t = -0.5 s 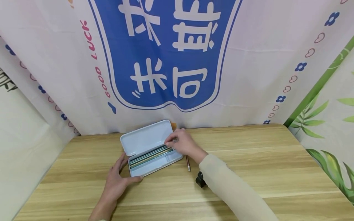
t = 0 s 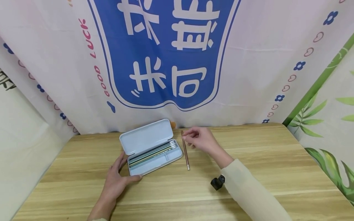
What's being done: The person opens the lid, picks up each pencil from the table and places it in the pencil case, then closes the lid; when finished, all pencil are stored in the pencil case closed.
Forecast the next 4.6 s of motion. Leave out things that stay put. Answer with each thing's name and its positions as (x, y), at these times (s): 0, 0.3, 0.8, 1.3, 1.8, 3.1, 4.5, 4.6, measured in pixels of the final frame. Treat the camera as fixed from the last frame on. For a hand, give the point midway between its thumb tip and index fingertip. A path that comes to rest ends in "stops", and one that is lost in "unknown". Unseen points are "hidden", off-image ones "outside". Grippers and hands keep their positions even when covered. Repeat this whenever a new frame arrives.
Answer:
red striped pencil: (185, 150) (185, 150) (185, 150) (185, 150) (188, 150) (193, 147) (183, 134) (180, 134)
right hand: (179, 137) (183, 146) (183, 149) (180, 155) (186, 157) (194, 154) (193, 142) (191, 141)

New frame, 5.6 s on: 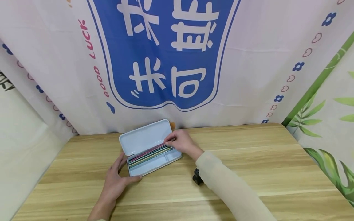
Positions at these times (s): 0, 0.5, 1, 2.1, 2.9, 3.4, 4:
light blue hinged pencil case: (150, 149) (151, 149) hidden (152, 149) (154, 157) stops
right hand: (160, 143) (159, 145) (160, 143) (165, 130) (169, 144) (170, 148) (170, 149)

